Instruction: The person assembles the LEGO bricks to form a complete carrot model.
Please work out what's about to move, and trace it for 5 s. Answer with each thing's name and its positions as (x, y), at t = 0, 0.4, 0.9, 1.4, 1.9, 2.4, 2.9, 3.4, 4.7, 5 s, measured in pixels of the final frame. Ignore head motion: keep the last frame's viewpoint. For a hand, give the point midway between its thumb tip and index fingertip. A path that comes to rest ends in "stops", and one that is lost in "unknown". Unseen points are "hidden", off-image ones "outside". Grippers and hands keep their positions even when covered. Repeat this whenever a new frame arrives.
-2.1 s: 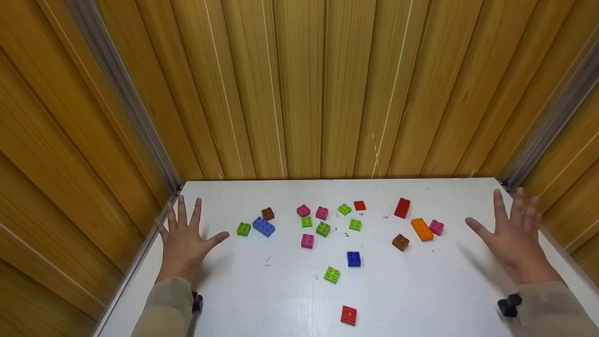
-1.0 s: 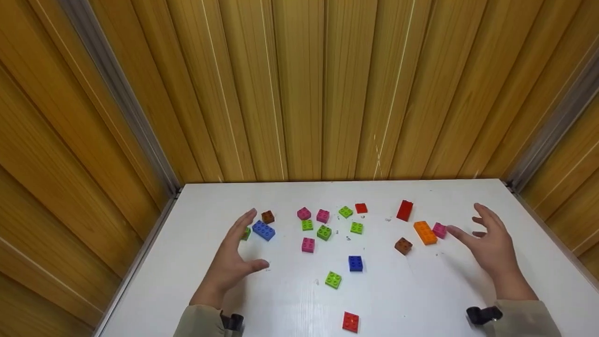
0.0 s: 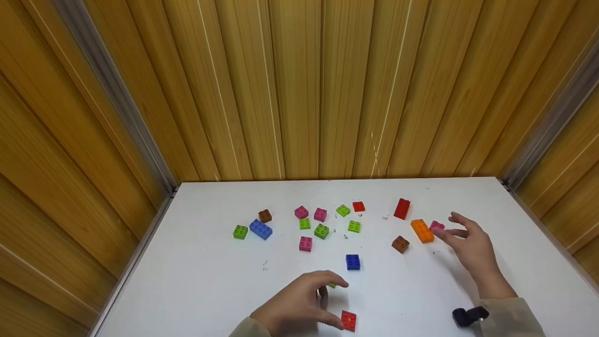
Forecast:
small red square brick: (348, 320) (348, 320) (348, 322) (346, 314) (347, 311) (346, 309) (346, 309) (345, 308) hidden hidden
long orange brick: (422, 230) (422, 230) (422, 230) (422, 231) (422, 230) (411, 229) (381, 248) (361, 280) (345, 304) (345, 303)
left hand: (352, 307) (354, 318) (353, 325) (351, 320) (350, 317) stops
right hand: (447, 223) (443, 226) (432, 238) (435, 242) (432, 240) (422, 238) (393, 255) (373, 285) (357, 311) (356, 310)

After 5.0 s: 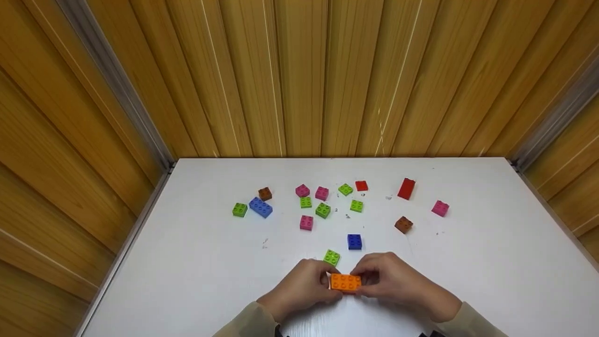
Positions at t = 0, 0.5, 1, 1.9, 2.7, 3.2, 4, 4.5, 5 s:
right hand: (357, 289) (355, 287) (357, 288) (356, 288) (357, 286) (391, 230) (414, 190) (409, 195) (411, 195)

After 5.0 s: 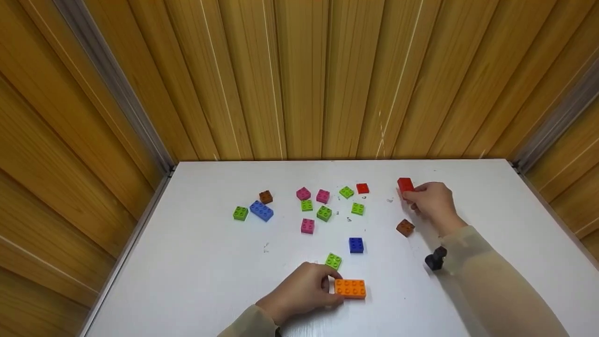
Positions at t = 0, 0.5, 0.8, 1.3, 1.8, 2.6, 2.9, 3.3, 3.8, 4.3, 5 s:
long red brick: (406, 188) (402, 200) (395, 224) (378, 255) (368, 280) stops
left hand: (350, 297) (350, 296) (350, 296) (349, 293) (349, 294) (350, 293) (350, 294) (350, 292) (351, 292) (348, 287) (273, 222)
right hand: (413, 198) (410, 208) (405, 232) (388, 260) (377, 284) (371, 286) (365, 285) stops

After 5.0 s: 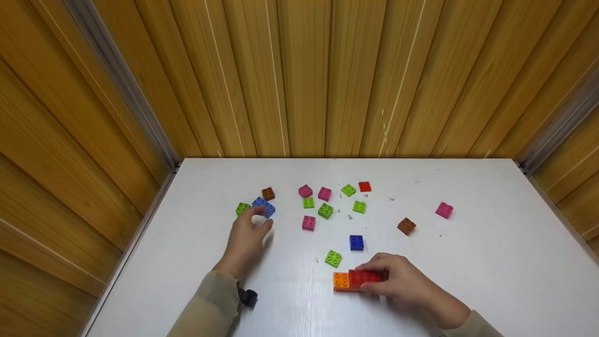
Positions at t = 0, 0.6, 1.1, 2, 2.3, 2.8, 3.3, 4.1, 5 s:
long light blue brick: (264, 207) (263, 206) (268, 210) (269, 217) (272, 221) (282, 226) (300, 240) (331, 274) (334, 278)
left hand: (275, 218) (267, 209) (273, 212) (274, 220) (279, 224) (291, 230) (311, 244) (343, 280) (350, 283)

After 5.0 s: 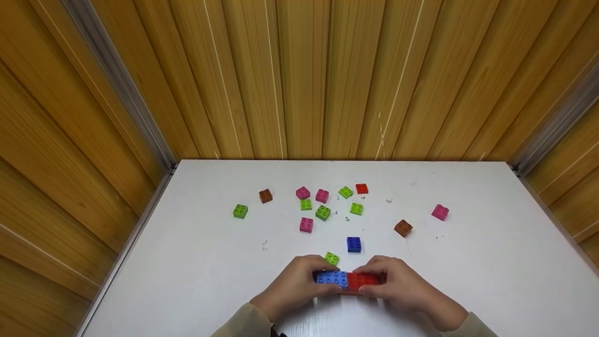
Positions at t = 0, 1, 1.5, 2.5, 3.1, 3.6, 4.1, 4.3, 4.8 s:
green square brick: (241, 212) (241, 212) (241, 212) (241, 212) (240, 211) (246, 212) (268, 214) (279, 221) (299, 239)
left hand: (348, 285) (349, 288) (349, 288) (240, 207) (244, 215) (251, 217) (273, 221) (284, 226) (304, 245)

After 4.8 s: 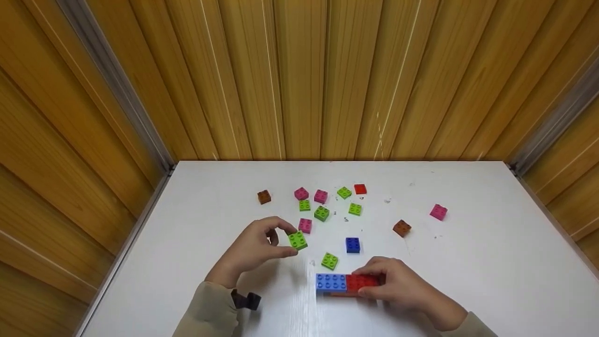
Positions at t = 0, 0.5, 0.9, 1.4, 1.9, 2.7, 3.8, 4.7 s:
green square brick: (298, 241) (320, 265) (324, 276) stops
left hand: (302, 246) (325, 270) (329, 280) (328, 282) (330, 275) (331, 285) stops
right hand: (359, 288) (359, 288) (359, 288) (359, 288) (359, 288) (359, 288) (369, 265) (409, 225)

